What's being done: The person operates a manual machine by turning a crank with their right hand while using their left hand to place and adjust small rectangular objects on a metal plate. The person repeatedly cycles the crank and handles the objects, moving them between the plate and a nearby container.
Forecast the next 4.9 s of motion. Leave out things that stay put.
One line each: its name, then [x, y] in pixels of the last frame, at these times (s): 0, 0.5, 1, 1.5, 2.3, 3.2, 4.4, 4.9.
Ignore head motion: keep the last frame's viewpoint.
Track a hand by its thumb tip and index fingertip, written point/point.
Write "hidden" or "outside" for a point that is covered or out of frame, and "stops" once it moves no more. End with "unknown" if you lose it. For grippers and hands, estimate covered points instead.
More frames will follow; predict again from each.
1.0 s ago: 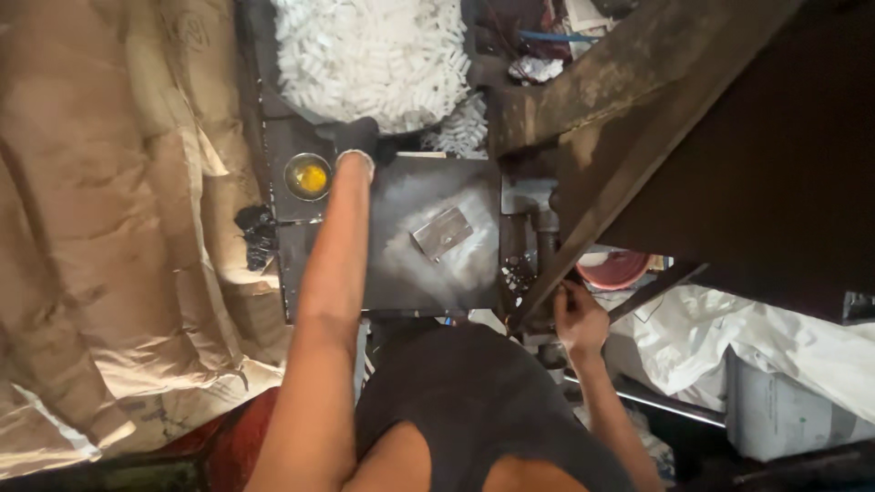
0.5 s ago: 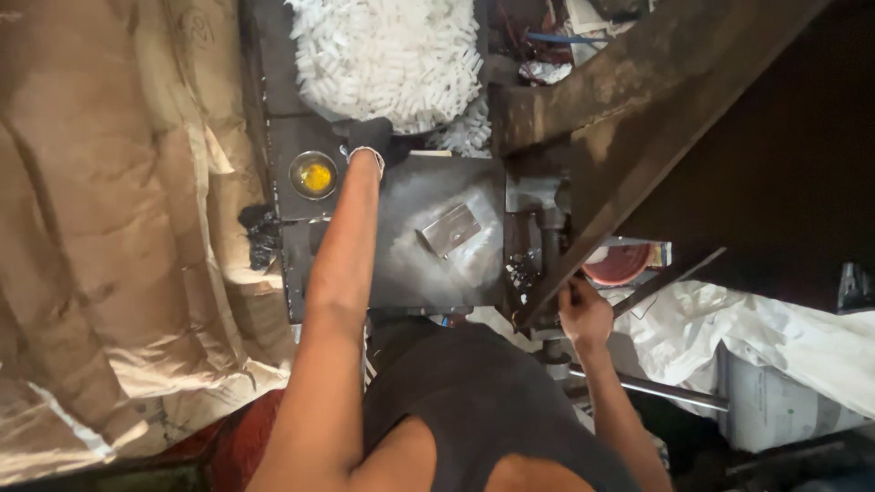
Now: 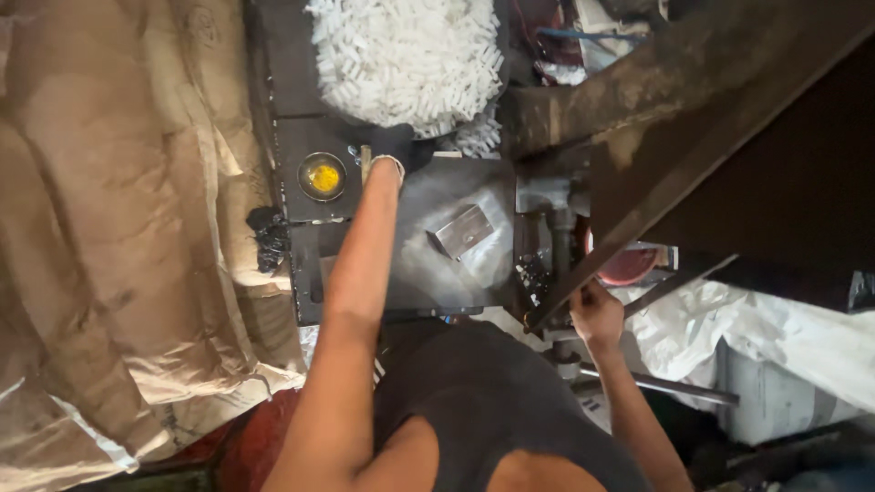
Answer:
rectangular metal mold: [462, 231] [462, 231] [472, 243] [463, 269] [477, 267] [465, 244] [533, 246] [494, 258]
left hand: [430, 152]/[408, 143] [416, 132]/[407, 133] [474, 264]/[461, 229] [439, 275]/[424, 257] [511, 286]/[495, 264] [494, 223]/[505, 207] [538, 287]/[523, 231] [499, 283]/[508, 238]
right hand: [572, 283]/[578, 285] [580, 295]/[586, 286] [528, 336]/[527, 327] [461, 313]/[505, 261] [561, 322]/[564, 307] [619, 297]/[622, 290] [616, 296]/[619, 291] [624, 299]/[626, 293]

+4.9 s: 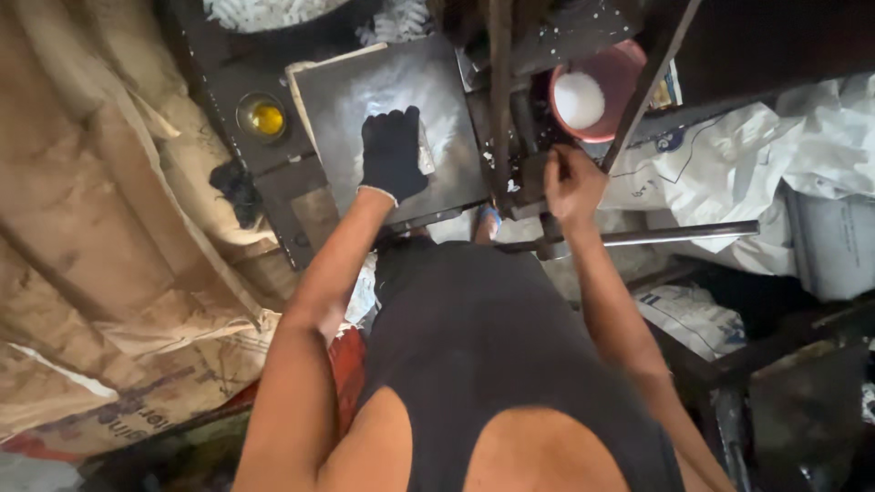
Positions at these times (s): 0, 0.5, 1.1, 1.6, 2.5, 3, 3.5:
rectangular metal mold: [416, 148] [423, 153] [387, 156] [382, 152] [354, 160] [340, 163] [352, 177]
white molded plastic piece: hidden hidden hidden [400, 165] [389, 57] hidden hidden
left hand: [422, 172]/[414, 118] [416, 179]/[420, 122] [371, 130]/[361, 119] [363, 126]/[354, 117] [327, 169]/[316, 147] [355, 197]/[307, 163] [364, 192]/[341, 172]
right hand: [555, 155]/[558, 148] [557, 165]/[561, 157] [398, 163]/[403, 175] [412, 172]/[409, 177] [404, 82]/[400, 84] [356, 93]/[345, 76] [355, 158]/[351, 154]

